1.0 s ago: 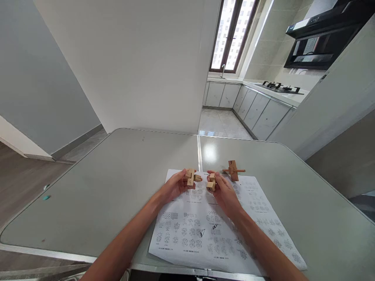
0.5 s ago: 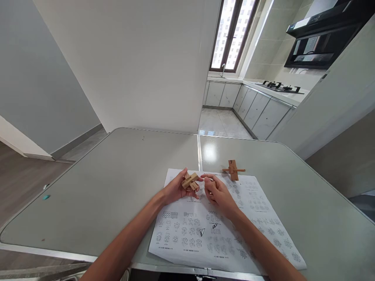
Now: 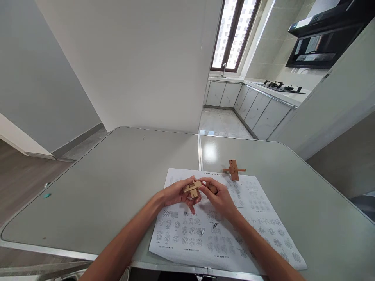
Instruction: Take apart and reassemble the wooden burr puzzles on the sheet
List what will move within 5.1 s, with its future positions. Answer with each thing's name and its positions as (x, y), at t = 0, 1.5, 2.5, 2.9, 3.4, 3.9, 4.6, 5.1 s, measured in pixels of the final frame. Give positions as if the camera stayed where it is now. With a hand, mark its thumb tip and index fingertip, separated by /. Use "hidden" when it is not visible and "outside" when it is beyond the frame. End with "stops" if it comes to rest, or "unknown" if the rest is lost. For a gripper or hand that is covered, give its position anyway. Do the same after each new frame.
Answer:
light wooden burr puzzle: (193, 189) (193, 175) (191, 173) (195, 177) (200, 185) (203, 188) (200, 185) (206, 178)
light wooden notched puzzle pieces: (212, 188) (212, 182) (208, 178) (206, 183) hidden hidden hidden hidden
left hand: (196, 175)/(202, 192) (202, 185)/(199, 172) (201, 182)/(197, 169) (204, 190)/(200, 170) (205, 196)/(205, 174) (203, 199)/(208, 181) (205, 195)/(205, 174) (204, 189)/(200, 167)
right hand: (201, 186)/(197, 183) (214, 173)/(210, 173) (206, 183)/(203, 172) (210, 178)/(201, 185) (206, 181)/(210, 193) (200, 187)/(202, 194) (207, 181)/(208, 190) (213, 173)/(215, 187)

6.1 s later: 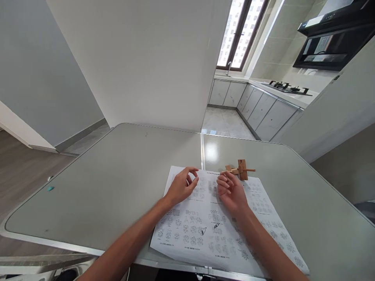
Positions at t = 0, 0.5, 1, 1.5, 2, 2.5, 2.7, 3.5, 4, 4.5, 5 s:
left hand: (199, 179)/(199, 173) (198, 187)/(201, 186) (197, 188)/(198, 189) (197, 187)/(196, 189) (196, 187)/(196, 189) (196, 187)/(196, 190) (196, 187)/(195, 190) (196, 187)/(195, 190) (196, 188)/(200, 188) stops
right hand: (225, 172)/(227, 176) (200, 184)/(202, 191) (203, 181)/(203, 189) (202, 181)/(203, 188) (202, 181)/(202, 189) (201, 181)/(202, 188) (201, 180)/(202, 188) (202, 180)/(203, 189) (208, 176)/(209, 185) (245, 164)/(237, 179) (253, 166)/(247, 170)

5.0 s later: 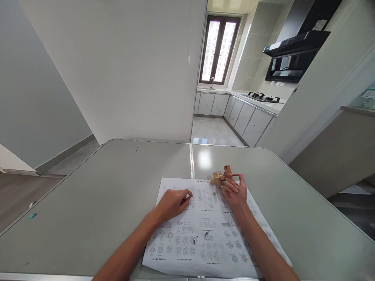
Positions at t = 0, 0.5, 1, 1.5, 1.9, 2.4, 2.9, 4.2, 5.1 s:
dark wooden cross puzzle: (228, 173) (228, 173) (228, 174) (228, 175) (233, 173) (214, 172) (190, 193) stops
left hand: (189, 198)/(191, 198) (188, 198)/(191, 199) (188, 199)/(191, 199) (188, 199)/(191, 199) (188, 199)/(191, 199) (190, 196)/(192, 189) (197, 211)/(192, 178) (198, 210)/(194, 179) (196, 203)/(195, 187)
right hand: (239, 172)/(234, 177) (239, 173)/(235, 170) (241, 170)/(239, 178) (234, 172)/(237, 172) (239, 173)/(244, 175) (221, 174)/(222, 172) (201, 190)/(201, 189) (198, 192)/(201, 193) (193, 204)/(193, 186)

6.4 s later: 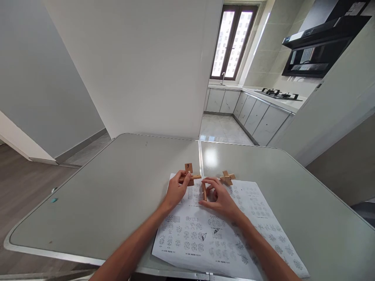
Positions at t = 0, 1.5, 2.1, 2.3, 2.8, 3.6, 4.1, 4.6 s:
dark wooden cross puzzle: (189, 176) (201, 193) (201, 191) (200, 191) (199, 190) (200, 190) (200, 190) hidden
left hand: (191, 174)/(191, 178) (205, 190)/(197, 191) (200, 184)/(200, 190) (199, 182)/(199, 188) (199, 182)/(200, 187) (197, 180)/(197, 186) (197, 180)/(196, 186) (183, 168)/(184, 175)

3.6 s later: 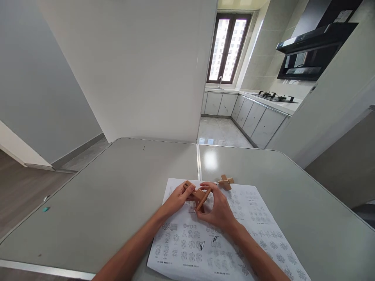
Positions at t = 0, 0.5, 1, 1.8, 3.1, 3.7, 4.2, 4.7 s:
dark slotted wooden slat: hidden hidden (181, 180) (189, 200) (189, 199) (189, 200) hidden hidden
dark slotted wooden slat: hidden hidden (198, 200) (193, 208) hidden (192, 200) (191, 201) (182, 190)
dark slotted wooden slat: hidden hidden (206, 198) (205, 197) (207, 189) (201, 199) (196, 200) (185, 187)
left hand: (195, 185)/(195, 191) (195, 185)/(194, 191) (181, 173)/(182, 180) (196, 196)/(190, 201) (202, 206)/(199, 192) (195, 211)/(202, 187) (203, 211)/(204, 188) (192, 191)/(186, 179)
right hand: (201, 208)/(202, 186) (201, 209)/(202, 188) (201, 210)/(205, 185) (199, 210)/(203, 188) (202, 198)/(209, 176) (199, 208)/(199, 185) (203, 198)/(200, 185) (215, 183)/(211, 186)

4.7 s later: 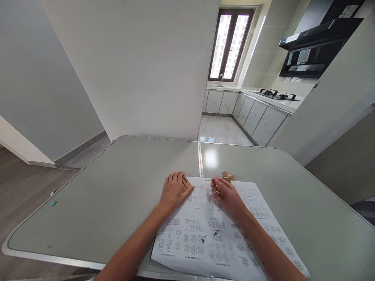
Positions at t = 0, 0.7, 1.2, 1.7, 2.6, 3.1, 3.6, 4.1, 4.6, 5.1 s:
light wooden burr puzzle: (227, 177) (227, 176) (220, 175) (206, 201) (217, 221) (219, 222) (221, 220) (224, 219) (221, 224) (219, 221)
left hand: (193, 187)/(187, 175) (190, 185)/(183, 171) (198, 187)/(197, 178) (208, 213)/(213, 192) (220, 247)/(221, 213) (221, 249)/(226, 215) (221, 240)/(224, 215) (224, 235)/(227, 210) (224, 240)/(226, 214) (222, 238)/(223, 212)
right hand: (216, 180)/(212, 182) (227, 175)/(222, 178) (222, 179)/(228, 191) (214, 204)/(222, 213) (221, 230)/(218, 226) (224, 232)/(221, 221) (226, 230)/(223, 227) (230, 225)/(228, 232) (227, 225)/(226, 234) (220, 228)/(224, 221)

